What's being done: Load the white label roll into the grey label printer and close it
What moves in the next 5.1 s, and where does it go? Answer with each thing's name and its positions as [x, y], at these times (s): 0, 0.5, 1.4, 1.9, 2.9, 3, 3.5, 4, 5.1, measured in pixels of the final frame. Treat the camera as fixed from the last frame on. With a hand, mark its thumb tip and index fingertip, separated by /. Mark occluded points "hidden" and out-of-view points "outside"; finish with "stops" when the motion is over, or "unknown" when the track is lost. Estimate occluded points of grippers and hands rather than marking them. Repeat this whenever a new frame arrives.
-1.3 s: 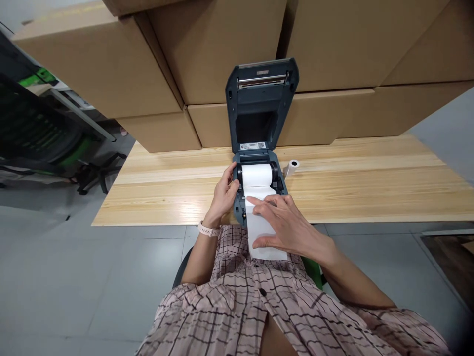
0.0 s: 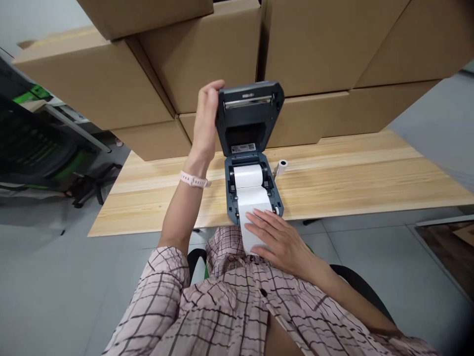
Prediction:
grey label printer: [248, 158] [254, 180] [253, 184] [251, 183] [249, 185] [248, 184] [251, 185] [252, 187] [246, 158]
left hand: [202, 87]/[222, 86] [236, 219]/[237, 198] [231, 224]/[236, 215] unknown
right hand: [252, 248]/[244, 228] [263, 259]/[258, 248] [275, 201]/[256, 189] [273, 201]/[256, 191] [254, 202]/[254, 201] [252, 209]/[252, 201] [249, 195]/[246, 187] [272, 188]/[273, 165] [268, 27]/[250, 72]

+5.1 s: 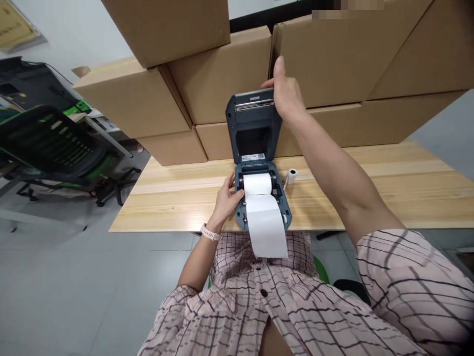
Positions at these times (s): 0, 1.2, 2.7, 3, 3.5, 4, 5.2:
large white label roll: [257, 184] [329, 184] [298, 166] stops
small white paper roll: [291, 176] [291, 176] [275, 189] [256, 194] [255, 193] [257, 195] [259, 194]
left hand: [245, 191]/[236, 172] [240, 194]/[243, 182] [240, 193]/[244, 180] [241, 193]/[240, 177] [246, 192]/[242, 173] stops
right hand: [279, 53]/[262, 89] [322, 194]/[317, 170] [276, 198]/[275, 189] [254, 197]/[255, 197] [256, 203]/[248, 194] [254, 221]/[249, 205] [260, 230]/[248, 217]

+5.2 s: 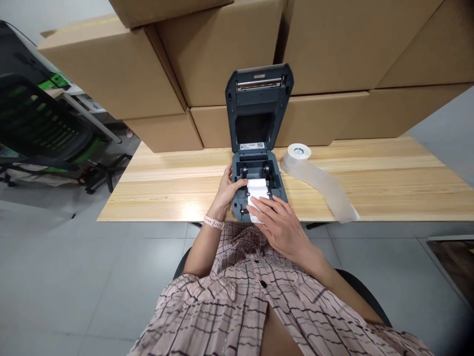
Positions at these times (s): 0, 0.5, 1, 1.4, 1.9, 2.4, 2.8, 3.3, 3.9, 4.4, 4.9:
grey label printer: [255, 154] [256, 153] [256, 154] [259, 180] [259, 182] [260, 181] [261, 182] [259, 181] [264, 174] [256, 154] [256, 154]
left hand: [249, 180]/[240, 161] [258, 210]/[231, 182] [259, 215]/[230, 186] [241, 218]/[222, 187] [250, 198]/[230, 176] [249, 227]/[254, 249] [275, 223]/[279, 245] [242, 222]/[241, 234] [217, 168]/[225, 158] [247, 179]/[236, 158] [242, 178]/[232, 153]
right hand: [257, 220]/[245, 208] [283, 225]/[273, 205] [304, 35]/[273, 61] [284, 190]/[266, 184] [280, 204]/[265, 195] [280, 202]/[263, 196] [279, 203]/[263, 196] [260, 202]/[257, 197] [300, 164]/[309, 121] [280, 102]/[283, 74] [250, 179]/[243, 181]

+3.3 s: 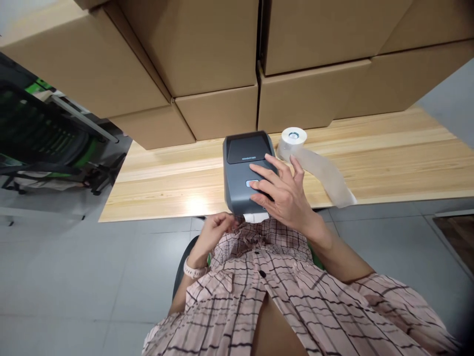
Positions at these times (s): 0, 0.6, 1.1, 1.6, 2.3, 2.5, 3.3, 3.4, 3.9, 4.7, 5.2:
grey label printer: [250, 173] [252, 165] [247, 144] stops
large white label roll: [293, 141] [293, 141] [293, 141] [293, 141] [293, 141] [293, 141] [293, 141] [293, 141] [280, 145] [247, 167] [244, 168]
small white paper roll: [249, 175] [249, 175] [249, 175] [248, 172] [402, 120] [406, 140] [305, 154] stops
left hand: [237, 215]/[237, 226] [205, 163]/[214, 151] [240, 171]/[228, 150] [234, 171]/[222, 145] [231, 173]/[230, 151] [231, 173]/[230, 152] [233, 172]/[230, 152] [232, 172]/[230, 152] [232, 173]/[230, 152] [232, 172]/[224, 147] [231, 172]/[225, 148]
right hand: [250, 194]/[249, 189] [287, 152]/[296, 102] [263, 84]/[264, 50] [243, 171]/[236, 174] [397, 111]/[373, 107] [406, 137]/[403, 123] [314, 145]/[308, 125] [311, 139]/[302, 122] [285, 155]/[272, 140] [248, 183]/[239, 164] [240, 181]/[235, 164]

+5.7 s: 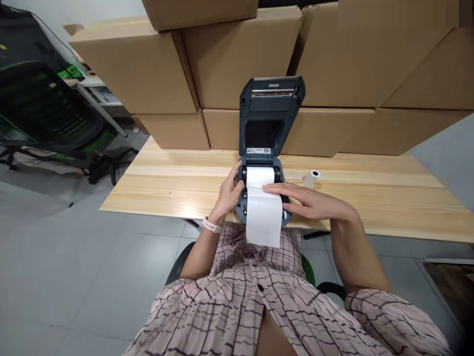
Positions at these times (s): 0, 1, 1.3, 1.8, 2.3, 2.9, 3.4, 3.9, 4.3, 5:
grey label printer: [262, 158] [262, 157] [262, 157] [262, 157] [262, 158] [262, 158] [264, 162] [268, 183] stops
left hand: [243, 181]/[242, 161] [243, 180]/[241, 161] [245, 178]/[242, 163] [254, 197]/[238, 174] [252, 199]/[237, 178] [256, 204]/[237, 180] [255, 207]/[238, 181] [249, 224]/[231, 190] [251, 197]/[234, 174] [247, 213]/[233, 194]
right hand: [280, 206]/[261, 191] [270, 220]/[249, 214] [270, 222]/[251, 215] [273, 221]/[252, 216] [278, 236]/[254, 220] [337, 128]/[320, 107] [314, 93]/[288, 102] [294, 185]/[276, 179] [286, 199]/[275, 194] [287, 201]/[274, 199]

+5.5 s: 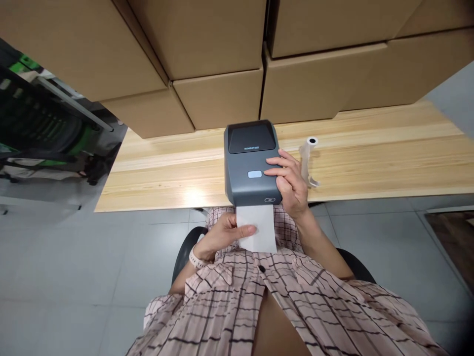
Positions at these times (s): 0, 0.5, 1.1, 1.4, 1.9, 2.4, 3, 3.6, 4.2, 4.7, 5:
grey label printer: [253, 163] [252, 163] [254, 164] [254, 163] [254, 144] [249, 132] stops
large white label roll: [250, 158] [250, 158] [250, 158] [250, 158] [250, 158] [250, 158] [251, 160] [304, 135] [287, 134] stops
small white paper roll: [311, 144] [311, 144] [311, 144] [311, 144] [311, 144] [311, 144] [311, 144] [311, 144] [311, 144] [273, 153] [249, 159]
left hand: [258, 227]/[252, 237] [211, 187]/[216, 186] [241, 202]/[224, 175] [238, 203]/[224, 174] [213, 152]/[216, 136] [234, 166]/[229, 143] [230, 166]/[228, 148] [231, 167]/[229, 147] stops
right hand: [278, 177]/[262, 176] [248, 198]/[249, 185] [270, 198]/[285, 163] [277, 197]/[282, 163] [289, 96]/[284, 49] [265, 30]/outside [246, 170]/[233, 146] [304, 145]/[284, 110] [315, 135]/[308, 114] unknown

